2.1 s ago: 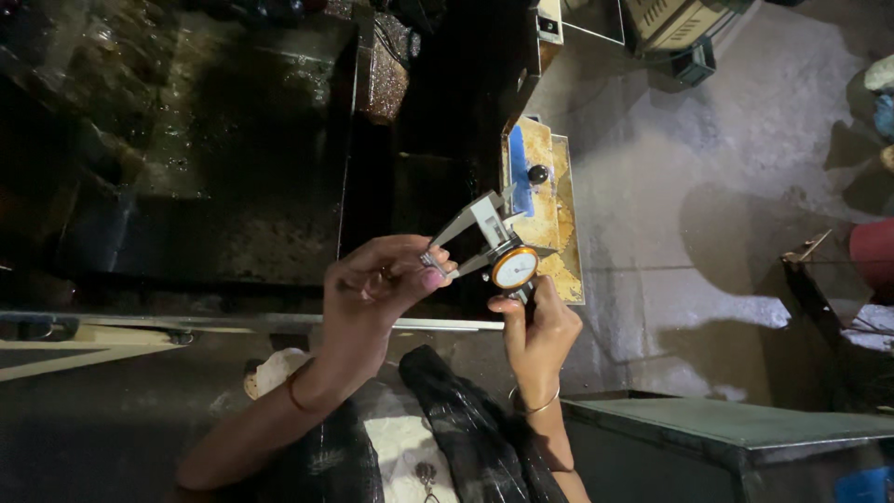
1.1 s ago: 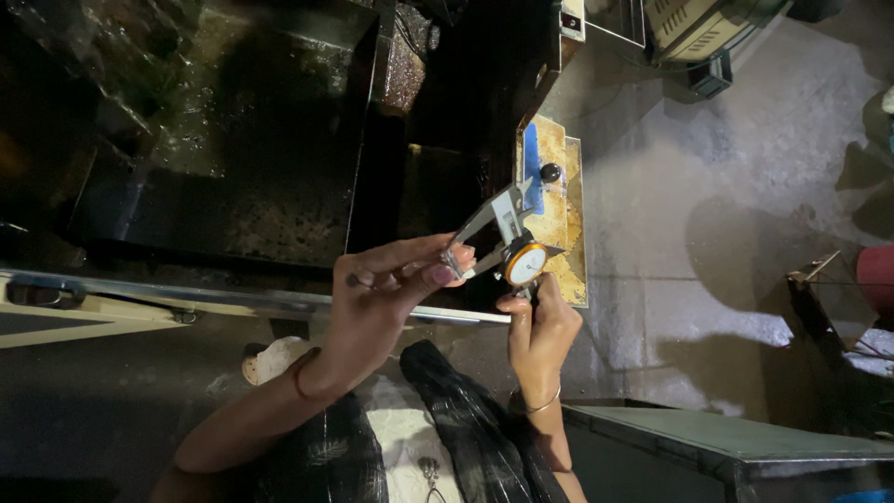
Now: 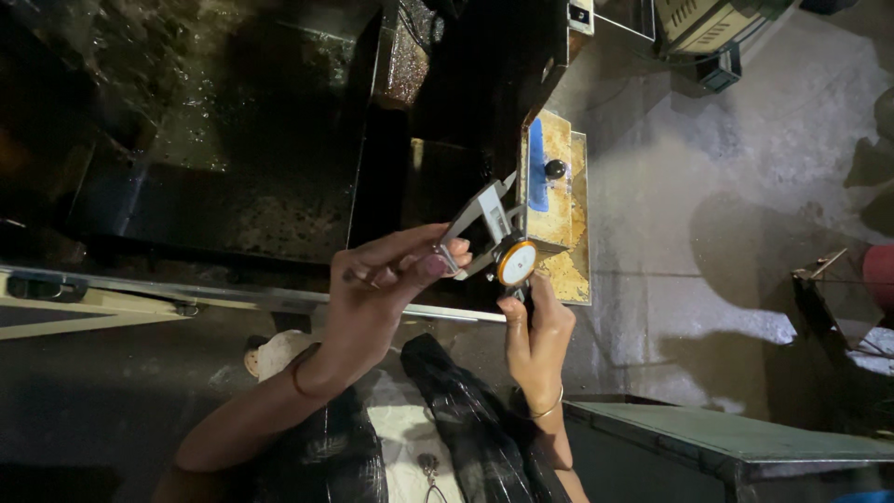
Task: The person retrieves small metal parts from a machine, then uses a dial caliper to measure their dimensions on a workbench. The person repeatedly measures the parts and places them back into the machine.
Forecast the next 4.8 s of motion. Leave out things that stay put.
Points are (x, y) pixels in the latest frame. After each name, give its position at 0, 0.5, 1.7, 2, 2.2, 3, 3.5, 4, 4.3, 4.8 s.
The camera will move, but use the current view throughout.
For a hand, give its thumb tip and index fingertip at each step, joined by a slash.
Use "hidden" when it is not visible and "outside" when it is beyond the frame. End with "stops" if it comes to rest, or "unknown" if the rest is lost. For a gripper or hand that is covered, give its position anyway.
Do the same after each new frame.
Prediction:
dial caliper with orange rim: (508, 249) (512, 248) (479, 235) (504, 222) (472, 227) (447, 237) (445, 239) (468, 242) (522, 233) (543, 259)
small steel pin: (448, 260) (449, 266) (418, 253) (362, 256) (321, 263) (262, 266) (245, 303) hidden hidden hidden
left hand: (438, 264)/(446, 225) (438, 274)/(445, 237) (410, 259)/(414, 227) (351, 263)/(355, 236) (306, 266)/(314, 240) (238, 273)/(250, 245) (235, 273)/(248, 246) (327, 219)/(332, 219) (347, 94)/(336, 103) (299, 103)/(293, 115)
right hand: (504, 293)/(518, 276) (509, 288)/(519, 277) (486, 279)/(501, 270) (498, 262)/(517, 255) (475, 263)/(502, 254) (458, 271)/(489, 265) (458, 273)/(488, 264) (472, 271)/(499, 266) (507, 263)/(526, 267) (508, 256)/(523, 254)

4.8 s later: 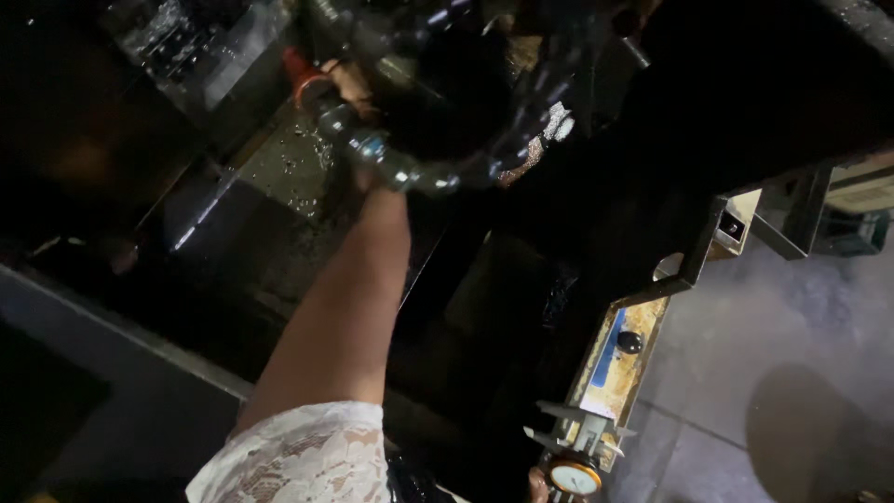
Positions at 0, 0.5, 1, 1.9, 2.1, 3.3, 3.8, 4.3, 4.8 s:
dial caliper with orange rim: (578, 458) (551, 450) (537, 422) (567, 432) (547, 445) outside outside outside outside
small steel pin: hidden hidden (502, 311) (472, 396) (467, 413) outside outside (343, 496) (349, 496)
left hand: (404, 155)/(393, 165) (449, 139)/(435, 147) (495, 291)/(493, 297) (468, 413)/(489, 376) (458, 433)/(482, 380) outside/(397, 486) outside/(377, 494) outside/(365, 472) (335, 498)/(378, 465)
right hand: (540, 431)/(559, 437) (529, 469)/(547, 468) (517, 452)/(543, 462) (537, 467)/(560, 482) (525, 491)/outside outside outside outside outside

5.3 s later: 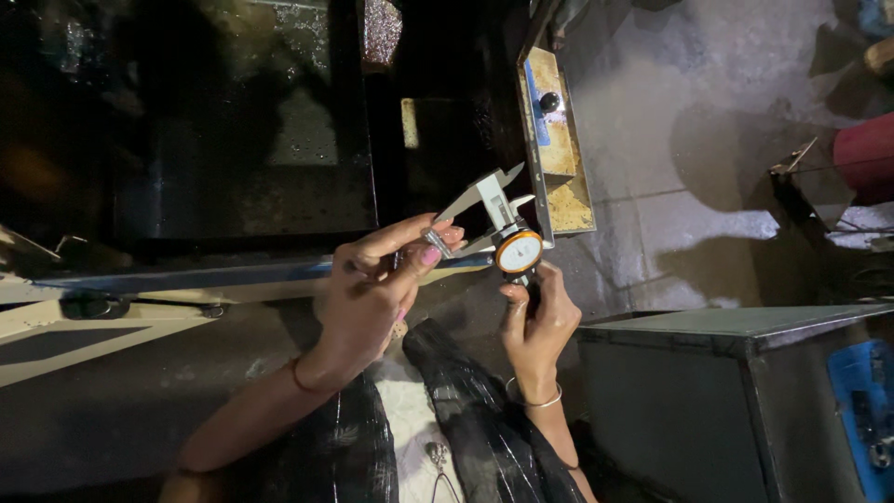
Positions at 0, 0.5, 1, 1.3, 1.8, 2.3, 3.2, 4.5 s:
small steel pin: (437, 243) (435, 248) (436, 251) (436, 254) (439, 255) (426, 255) (433, 263) (440, 273)
left hand: (432, 250)/(441, 213) (425, 253)/(438, 217) (425, 260)/(431, 226) (426, 260)/(434, 226) (431, 265)/(438, 231) (429, 262)/(426, 234) (420, 267)/(431, 241) (425, 273)/(439, 250)

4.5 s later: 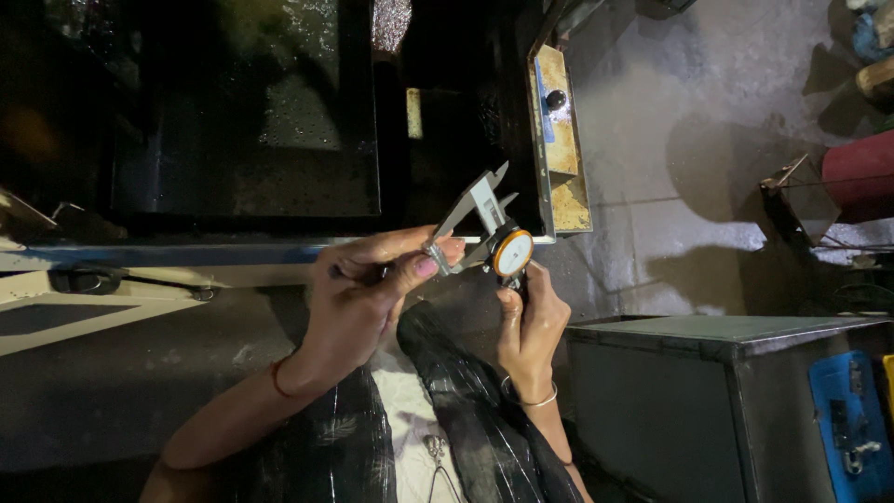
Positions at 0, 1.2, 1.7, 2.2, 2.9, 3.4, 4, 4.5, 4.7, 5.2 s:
dial caliper with orange rim: (503, 238) (504, 236) (501, 237) (485, 234) (468, 211) (473, 212) (462, 209) (470, 219) (477, 222) (484, 223)
small steel pin: (439, 258) (435, 255) (434, 256) (414, 255) (396, 234) (401, 236) (390, 229) (396, 235) (400, 238) (403, 245)
left hand: (424, 258)/(439, 235) (418, 256)/(435, 230) (417, 255)/(432, 229) (399, 263)/(407, 236) (382, 241)/(385, 212) (385, 245)/(388, 220) (381, 237)/(385, 213) (382, 239)/(390, 215) (385, 241)/(395, 214) (390, 250)/(398, 224)
right hand: (502, 282)/(517, 261) (501, 280)/(519, 254) (497, 278)/(515, 274) (487, 272)/(506, 273) (474, 254)/(490, 227) (473, 253)/(499, 264) (465, 250)/(489, 242) (478, 264)/(492, 242) (482, 264)/(500, 240) (491, 257)/(508, 247)

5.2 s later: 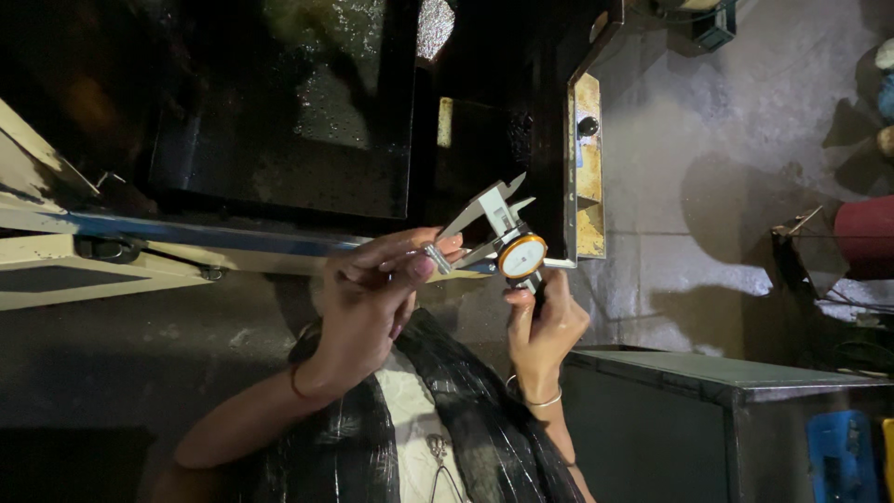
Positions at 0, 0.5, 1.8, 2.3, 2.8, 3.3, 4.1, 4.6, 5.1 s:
dial caliper with orange rim: (513, 243) (509, 244) (505, 240) (507, 240) (505, 241) (506, 246) (437, 295) (384, 286) (427, 187)
small steel pin: (437, 258) (433, 260) (433, 260) (433, 258) (430, 258) (429, 262) (323, 202) (301, 218) (242, 285)
left hand: (425, 262)/(435, 237) (417, 263)/(429, 239) (422, 266)/(429, 243) (416, 265)/(428, 239) (413, 259)/(428, 239) (413, 265)/(426, 242) (330, 206)/(339, 192) (304, 209)/(309, 179) (201, 313)/(210, 301)
right hand: (517, 278)/(533, 270) (510, 278)/(528, 273) (506, 281)/(530, 267) (510, 288)/(529, 265) (514, 287)/(535, 262) (504, 280)/(523, 275) (474, 315)/(461, 288) (424, 296)/(410, 266) (456, 213)/(456, 187)

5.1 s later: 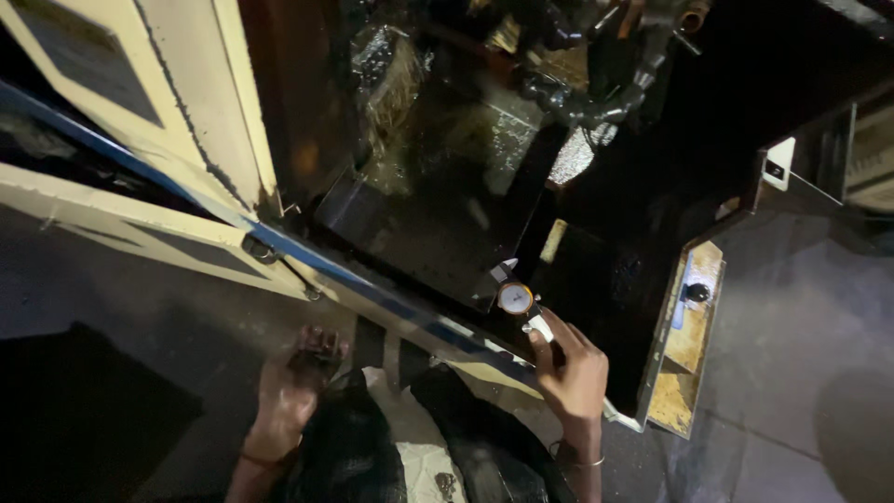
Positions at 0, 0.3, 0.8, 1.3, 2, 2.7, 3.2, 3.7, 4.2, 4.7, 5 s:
dial caliper with orange rim: (517, 299) (500, 293) (496, 292) (499, 293) (518, 293) outside outside outside outside outside outside
small steel pin: hidden (305, 355) (276, 341) (270, 349) (283, 359) (426, 372) outside outside outside outside outside
small steel pin: (336, 322) (302, 340) (264, 325) (252, 347) (268, 360) (425, 358) outside outside outside outside outside
left hand: (297, 331)/(308, 324) (289, 332)/(294, 314) (237, 318)/(250, 302) (229, 338)/(243, 308) (260, 335)/(265, 313) (426, 342)/(445, 349) outside outside outside outside outside
right hand: (534, 332)/(543, 308) (522, 321)/(528, 298) (522, 320)/(525, 300) (526, 318)/(529, 301) (543, 322)/(548, 307) outside outside outside outside outside outside

